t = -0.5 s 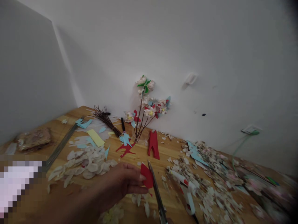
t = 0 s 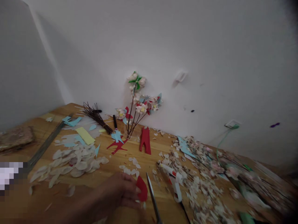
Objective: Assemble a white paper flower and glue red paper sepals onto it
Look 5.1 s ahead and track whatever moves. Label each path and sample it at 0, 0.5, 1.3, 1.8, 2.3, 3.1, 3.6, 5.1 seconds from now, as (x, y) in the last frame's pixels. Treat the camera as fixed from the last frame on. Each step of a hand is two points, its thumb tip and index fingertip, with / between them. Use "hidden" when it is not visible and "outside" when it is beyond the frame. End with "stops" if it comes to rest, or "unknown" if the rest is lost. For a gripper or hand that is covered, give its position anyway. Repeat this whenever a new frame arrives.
silver scissors: hidden (155, 197) (152, 179) (148, 174) stops
red paper sepal: (142, 189) (127, 172) (106, 171) (103, 176) (105, 175) (103, 178) (111, 176) (105, 174)
left hand: (142, 191)/(139, 187) (129, 175)/(127, 172) (109, 173)/(106, 163) (105, 177)/(107, 165) (106, 174)/(104, 168) (105, 172)/(108, 166) (102, 173)/(106, 167) (106, 170)/(104, 171)

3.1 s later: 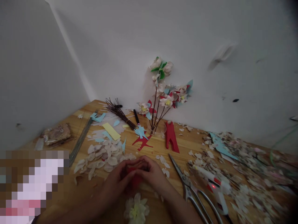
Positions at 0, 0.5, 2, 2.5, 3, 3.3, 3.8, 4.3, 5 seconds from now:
white hot glue gun: (215, 181) (215, 181) (215, 181) (201, 188) (182, 199) (175, 202) (171, 203) (172, 203) (172, 205)
red paper sepal: (134, 176) (141, 175) (136, 173) (136, 173) (134, 170) (137, 171) (137, 172) (137, 174) (138, 174)
left hand: (136, 170)/(136, 164) (133, 171)/(135, 165) (137, 169)/(134, 169) (138, 170)/(134, 171) (138, 170)/(135, 169) (139, 171)/(138, 169) (138, 172)/(139, 170) stops
right hand: (134, 172)/(133, 164) (140, 173)/(141, 162) unknown

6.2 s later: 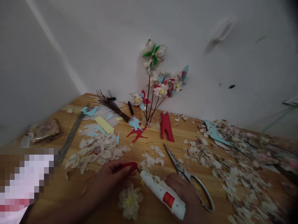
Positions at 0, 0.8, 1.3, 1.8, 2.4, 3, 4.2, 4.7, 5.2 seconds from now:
white hot glue gun: (164, 194) (164, 191) (171, 185) (197, 159) stops
white paper flower: (130, 201) (130, 201) (130, 201) (130, 201) (130, 201) (128, 201) (152, 165) (149, 168) (148, 166)
red paper sepal: (131, 166) (130, 166) (131, 166) (126, 160) (123, 158) (123, 158) (130, 168) (130, 171) (131, 173)
left hand: (131, 166)/(133, 164) (132, 166)/(132, 165) (132, 166)/(132, 165) (129, 161)/(129, 159) (125, 157)/(127, 156) (124, 158)/(125, 157) (133, 167)/(131, 166) (135, 169)/(132, 169) (133, 170)/(132, 171)
right hand: (166, 190)/(167, 197) (165, 189)/(165, 193) (168, 185)/(170, 188) (189, 161)/(189, 159) (181, 180)/(180, 170) (136, 203)/(124, 178) (149, 172)/(158, 155) (143, 178)/(155, 155) (144, 176)/(149, 158)

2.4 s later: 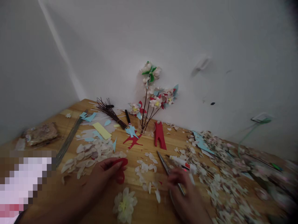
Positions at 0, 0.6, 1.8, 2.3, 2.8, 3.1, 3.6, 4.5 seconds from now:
white paper flower: (125, 205) (123, 206) (147, 169) (144, 172) (143, 170) (143, 172) (140, 174) (138, 177)
red paper sepal: (122, 162) (121, 162) (127, 172) (128, 174) (129, 176) (128, 177) stops
left hand: (123, 161)/(125, 161) (123, 162)/(122, 161) (131, 170)/(128, 170) (132, 172)/(129, 173) (130, 173)/(129, 174) (131, 173)/(129, 175) (131, 174)/(130, 175) (132, 178)/(131, 177)
right hand: (172, 184)/(172, 174) (130, 208)/(121, 183) (145, 175)/(152, 160) (138, 181)/(150, 161) (140, 179)/(145, 164) (139, 182)/(144, 164) (136, 182)/(146, 163) (134, 184)/(147, 166)

